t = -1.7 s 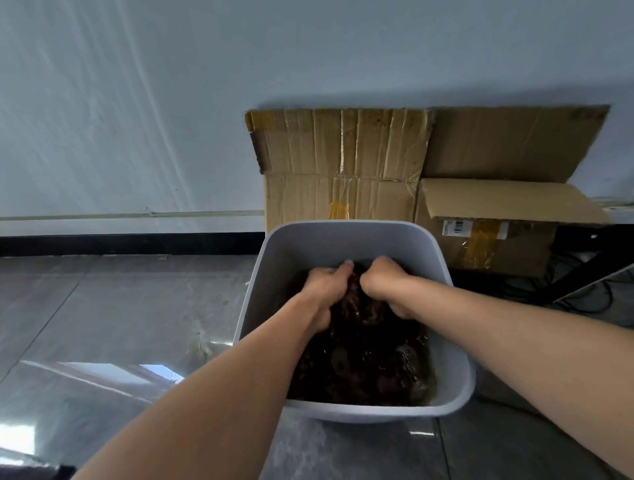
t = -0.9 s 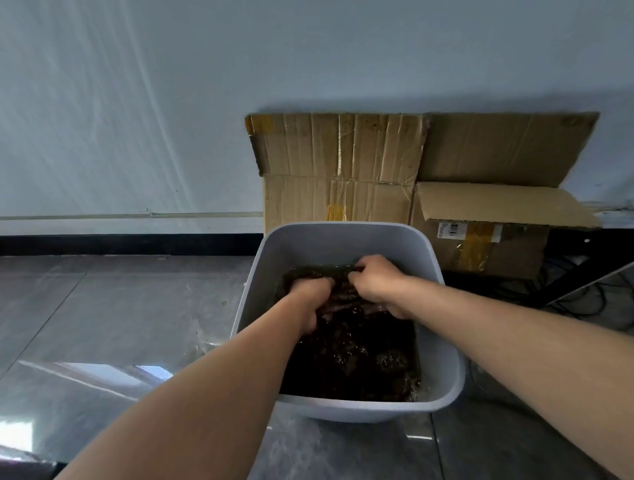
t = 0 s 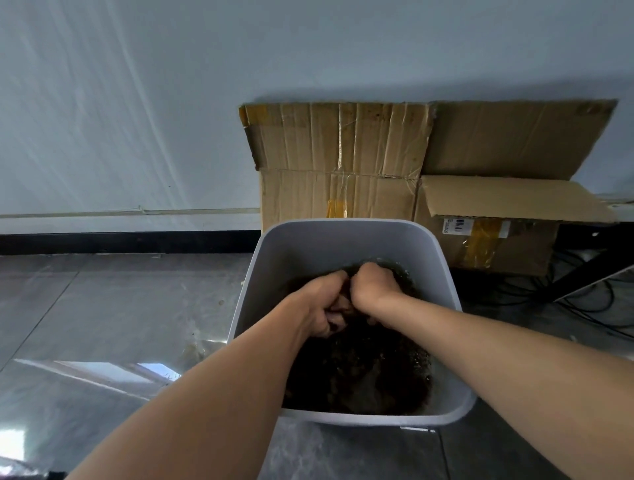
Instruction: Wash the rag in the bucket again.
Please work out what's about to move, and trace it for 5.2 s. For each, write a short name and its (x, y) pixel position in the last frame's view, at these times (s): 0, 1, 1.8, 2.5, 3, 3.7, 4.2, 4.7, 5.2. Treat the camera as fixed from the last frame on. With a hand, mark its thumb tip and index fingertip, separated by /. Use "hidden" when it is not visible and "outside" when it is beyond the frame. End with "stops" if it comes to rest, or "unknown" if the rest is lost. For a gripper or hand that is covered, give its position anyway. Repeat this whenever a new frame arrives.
brown rag: (347, 305) (348, 299) (357, 301) (338, 318) (342, 315) (342, 306) (344, 314) (349, 297) (352, 287)
left hand: (347, 278)/(343, 290) (345, 264)/(359, 284) (347, 283)/(361, 306) (335, 287)/(345, 302) (341, 289)/(335, 292) (341, 290)/(342, 291) (342, 311)/(343, 314) (334, 249)/(348, 270) (343, 266)/(358, 289)
right hand: (365, 274)/(356, 288) (363, 270)/(363, 276) (356, 271)/(355, 268) (346, 277)/(349, 294) (356, 313)/(358, 302) (362, 273)/(354, 277) (349, 309)/(352, 307) (360, 286)/(361, 279) (357, 266)/(355, 265)

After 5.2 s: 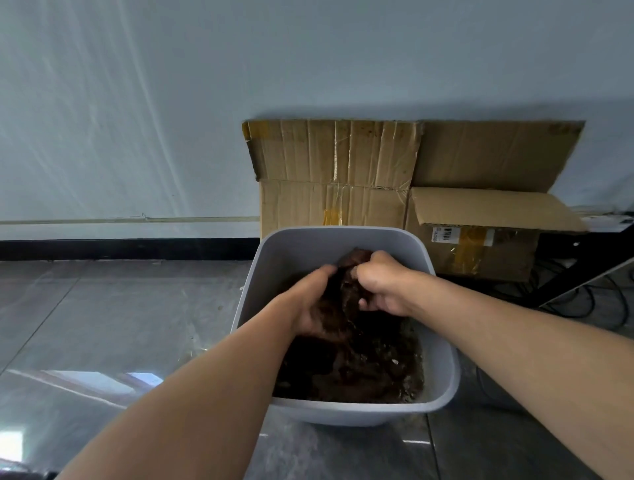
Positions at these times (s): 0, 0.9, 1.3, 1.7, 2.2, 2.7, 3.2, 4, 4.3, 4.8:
brown rag: (347, 292) (340, 327) (338, 309) (341, 321) (340, 307) (343, 322) (342, 299) (337, 307) (338, 316) (342, 315)
left hand: (338, 271)/(352, 294) (339, 309)/(349, 324) (341, 281)/(342, 295) (332, 313)/(330, 319) (349, 283)/(352, 295) (338, 316)/(337, 325) (332, 261)/(350, 274) (323, 293)/(312, 289) (339, 308)/(337, 315) (345, 296)/(360, 308)
right hand: (351, 271)/(349, 271) (341, 305)/(342, 309) (350, 273)/(347, 289) (348, 318)/(347, 305) (356, 268)/(351, 287) (348, 313)/(347, 314) (352, 280)/(352, 279) (348, 300)/(347, 274) (347, 311)/(349, 299) (359, 286)/(363, 279)

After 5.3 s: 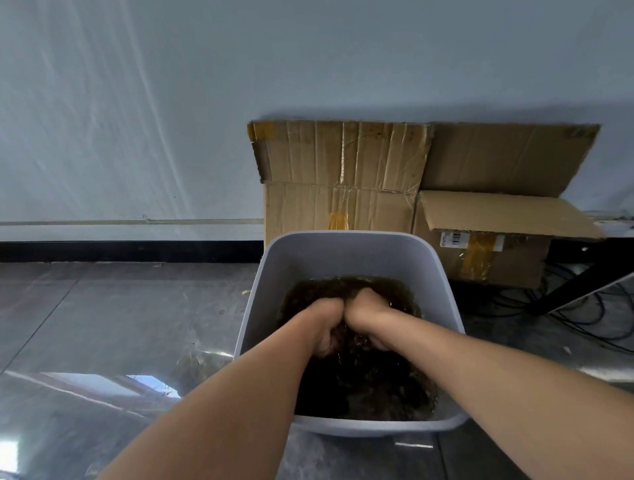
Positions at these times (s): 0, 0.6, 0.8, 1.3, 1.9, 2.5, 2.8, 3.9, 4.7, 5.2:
brown rag: (349, 335) (354, 321) (352, 330) (336, 319) (347, 320) (354, 286) (363, 307) (351, 302) (357, 291) (352, 296)
left hand: (345, 305)/(358, 322) (345, 308)/(330, 303) (347, 351)/(336, 312) (334, 288)/(346, 303) (331, 340)/(324, 333) (372, 312)/(365, 301) (348, 303)/(363, 280) (341, 311)/(341, 318) (348, 276)/(362, 258) (339, 319)/(352, 328)
right hand: (347, 307)/(346, 314) (364, 331)/(367, 306) (373, 352)/(369, 335) (341, 279)/(350, 291) (376, 339)/(372, 307) (368, 251)/(347, 297) (351, 306)/(341, 300) (344, 324)/(360, 329) (340, 317)/(338, 327) (352, 292)/(352, 277)

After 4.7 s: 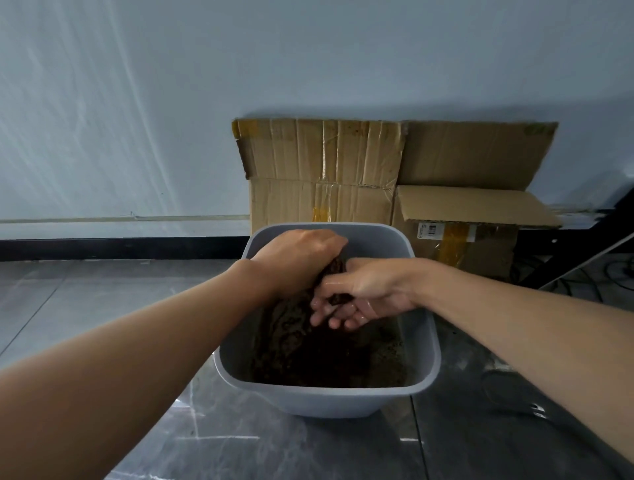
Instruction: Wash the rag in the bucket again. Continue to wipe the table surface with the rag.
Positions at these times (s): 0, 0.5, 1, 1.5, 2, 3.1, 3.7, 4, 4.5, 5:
brown rag: (335, 277) (330, 282) (340, 269) (335, 279) (328, 178) hidden hidden hidden hidden hidden
left hand: (327, 264)/(341, 247) (318, 304)/(331, 312) (331, 266)/(332, 259) (326, 293)/(328, 299) (330, 210)/(333, 210) unknown
right hand: (317, 300)/(316, 310) (331, 278)/(331, 265) (319, 292)/(322, 304) (335, 264)/(336, 261) (347, 185)/(335, 178) unknown

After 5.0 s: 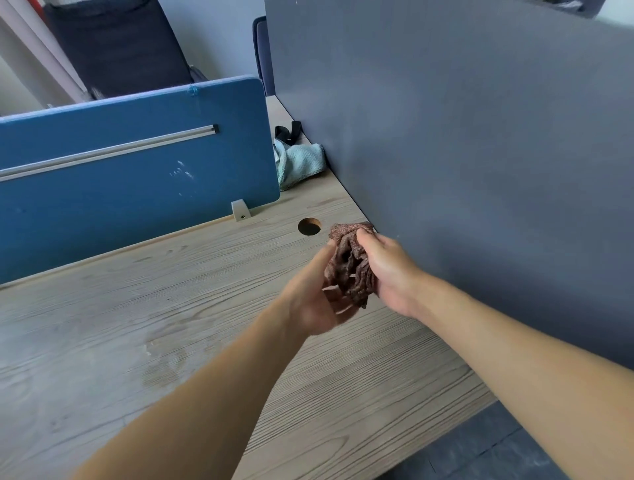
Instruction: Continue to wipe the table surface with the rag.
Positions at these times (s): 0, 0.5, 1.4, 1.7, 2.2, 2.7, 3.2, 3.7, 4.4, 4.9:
brown rag: (350, 264) (344, 269) (365, 301) (374, 355) (372, 371) (372, 362) (372, 360) (380, 357) (386, 339) (415, 362)
left hand: (342, 242)/(357, 277) (316, 247)/(318, 257) (318, 284)/(322, 278) (321, 328)/(316, 327) (363, 438)/(357, 388) (335, 427)/(343, 384) (349, 417)/(342, 402) (330, 324)/(332, 333) (338, 378)/(332, 309) (337, 379)/(345, 311)
right hand: (354, 232)/(340, 241) (376, 247)/(367, 253) (407, 287)/(412, 296) (403, 332)/(412, 332) (432, 423)/(410, 403) (422, 363)/(427, 380) (408, 342)/(424, 363) (429, 320)/(430, 338) (381, 354)/(366, 327) (400, 389)/(387, 355)

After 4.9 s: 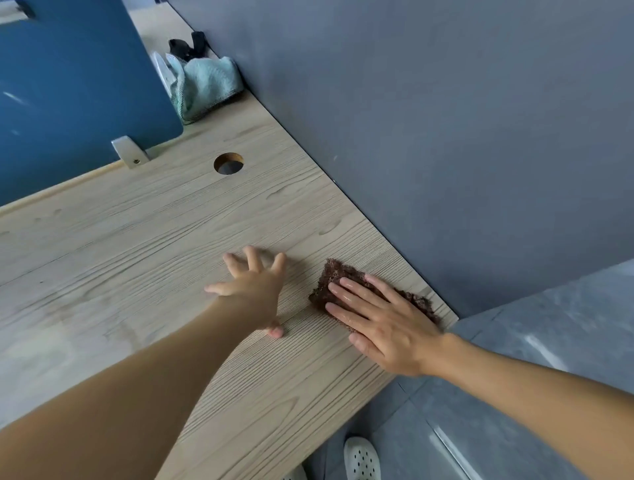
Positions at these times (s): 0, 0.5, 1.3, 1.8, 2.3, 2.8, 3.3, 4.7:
brown rag: (367, 299) (361, 291) (337, 239) (330, 209) (314, 184) (294, 162) (279, 146) (284, 167)
left hand: (279, 337)/(282, 257) (263, 301)/(269, 225) (234, 276)/(240, 211) (245, 279)/(242, 213) (225, 241)/(215, 183) (213, 236)/(211, 183) (215, 236)/(213, 181) (222, 272)/(201, 208)
right hand: (353, 332)/(335, 298) (341, 317)/(323, 285) (301, 258)/(304, 227) (293, 214)/(302, 189) (279, 191)/(287, 168) (262, 165)/(271, 147) (248, 138)/(257, 120) (257, 161)/(256, 142)

